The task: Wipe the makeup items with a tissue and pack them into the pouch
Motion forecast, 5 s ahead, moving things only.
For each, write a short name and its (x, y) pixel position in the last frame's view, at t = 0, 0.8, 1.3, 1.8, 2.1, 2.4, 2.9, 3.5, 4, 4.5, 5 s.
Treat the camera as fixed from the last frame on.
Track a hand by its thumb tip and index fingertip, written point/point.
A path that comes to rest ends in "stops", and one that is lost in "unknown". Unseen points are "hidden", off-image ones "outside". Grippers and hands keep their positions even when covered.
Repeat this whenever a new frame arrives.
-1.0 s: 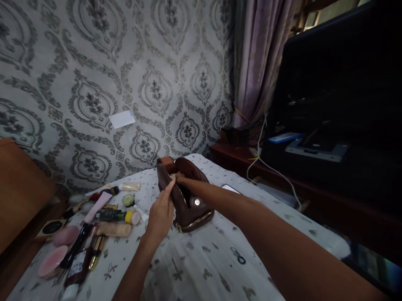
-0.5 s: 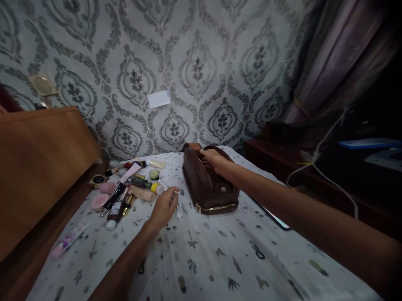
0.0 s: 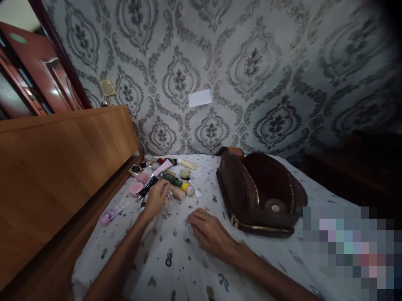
frosted cream jar with gold lid: (155, 166) hidden hidden (176, 182) (200, 207) (204, 208) (203, 213) (201, 219) (204, 212) (204, 212) (201, 215)
white tissue: (166, 207) (166, 207) hidden hidden hidden (209, 208) (232, 213) (207, 203) (198, 203) (198, 205) (203, 209)
left hand: (168, 185)/(171, 186) (159, 161)/(155, 161) unknown
right hand: (193, 223)/(186, 226) (189, 222)/(183, 223) (189, 226)/(181, 220) (192, 210)/(193, 200) (198, 206)/(200, 201) (209, 200)/(203, 203) unknown

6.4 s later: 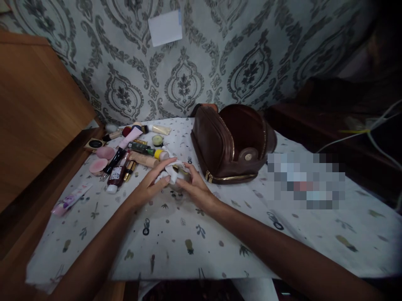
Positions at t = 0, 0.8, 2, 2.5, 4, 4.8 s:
frosted cream jar with gold lid: (180, 173) (184, 174) (180, 169) (178, 176) (178, 179) (183, 184)
white tissue: (171, 173) (172, 174) hidden (171, 185) (167, 182) (174, 182)
right hand: (174, 178)/(178, 164) (187, 161)/(176, 173) (185, 162)/(180, 159) (178, 170)/(177, 164) (178, 173)/(177, 159) (178, 194)/(178, 173)

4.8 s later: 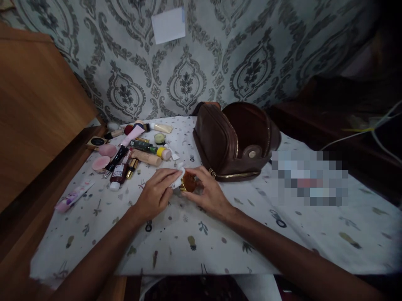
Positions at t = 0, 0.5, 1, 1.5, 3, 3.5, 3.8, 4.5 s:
white tissue: (178, 179) (177, 177) (179, 176) (170, 176) (172, 178) (171, 177) (176, 180) (169, 183)
left hand: (170, 184)/(184, 171) (169, 182)/(183, 169) (170, 184)/(186, 173) (165, 178)/(177, 168) (168, 179)/(179, 170) (169, 178)/(177, 169) (171, 181)/(181, 172) (172, 177)/(175, 180)

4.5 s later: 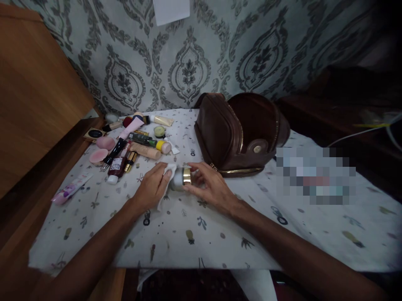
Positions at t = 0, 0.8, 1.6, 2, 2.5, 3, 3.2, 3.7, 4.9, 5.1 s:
frosted cream jar with gold lid: (182, 176) (177, 190) (173, 186) (172, 190) (178, 184) (183, 186) (186, 180) (187, 184) (185, 187) (184, 187)
white tissue: (168, 177) (161, 187) (153, 197) (151, 195) (156, 195) (162, 198) (165, 190) (169, 186) (157, 204) (160, 199)
left hand: (171, 172)/(174, 174) (173, 169)/(166, 182) (168, 163)/(176, 182) (172, 165)/(172, 185) (171, 164)/(177, 184) (177, 171)/(176, 184) (175, 170)/(172, 178) (182, 198)/(191, 171) (178, 182)/(175, 186) (177, 199)/(177, 172)
right hand: (183, 186)/(185, 167) (180, 202)/(175, 180) (185, 192)/(173, 188) (184, 195)/(171, 192) (178, 197)/(179, 166) (177, 200)/(180, 175) (179, 193)/(184, 175) (180, 199)/(181, 171) (181, 203)/(177, 175) (182, 202)/(177, 176)

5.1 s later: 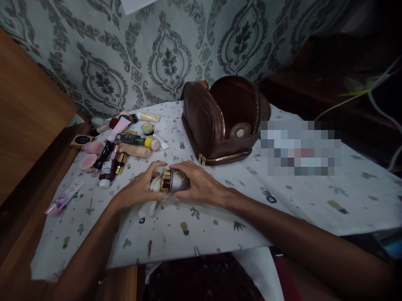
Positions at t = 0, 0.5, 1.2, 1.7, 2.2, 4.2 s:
frosted cream jar with gold lid: (174, 181) (174, 181) (175, 178) (176, 176) (177, 173) (235, 54)
white tissue: (151, 196) (149, 199) (153, 193) (154, 194) (155, 191) (172, 175)
left hand: (168, 194)/(167, 167) (169, 187)/(168, 177) (169, 187)/(168, 165) (169, 184)/(171, 167) (170, 179)/(171, 159) (177, 153)/(178, 162)
right hand: (173, 196)/(166, 171) (173, 196)/(166, 170) (174, 192)/(168, 162) (173, 193)/(171, 156) (177, 180)/(170, 159) (221, 76)/(238, 39)

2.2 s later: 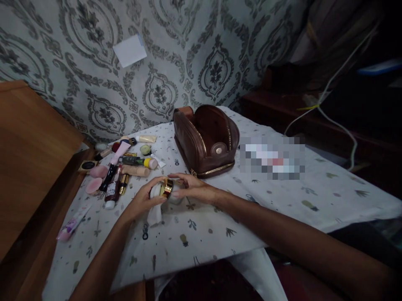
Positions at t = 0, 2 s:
frosted cream jar with gold lid: (173, 189) (202, 100)
white tissue: (155, 207) (169, 191)
left hand: (166, 195)/(167, 177) (171, 172)/(173, 179)
right hand: (172, 195)/(166, 176) (195, 115)/(203, 91)

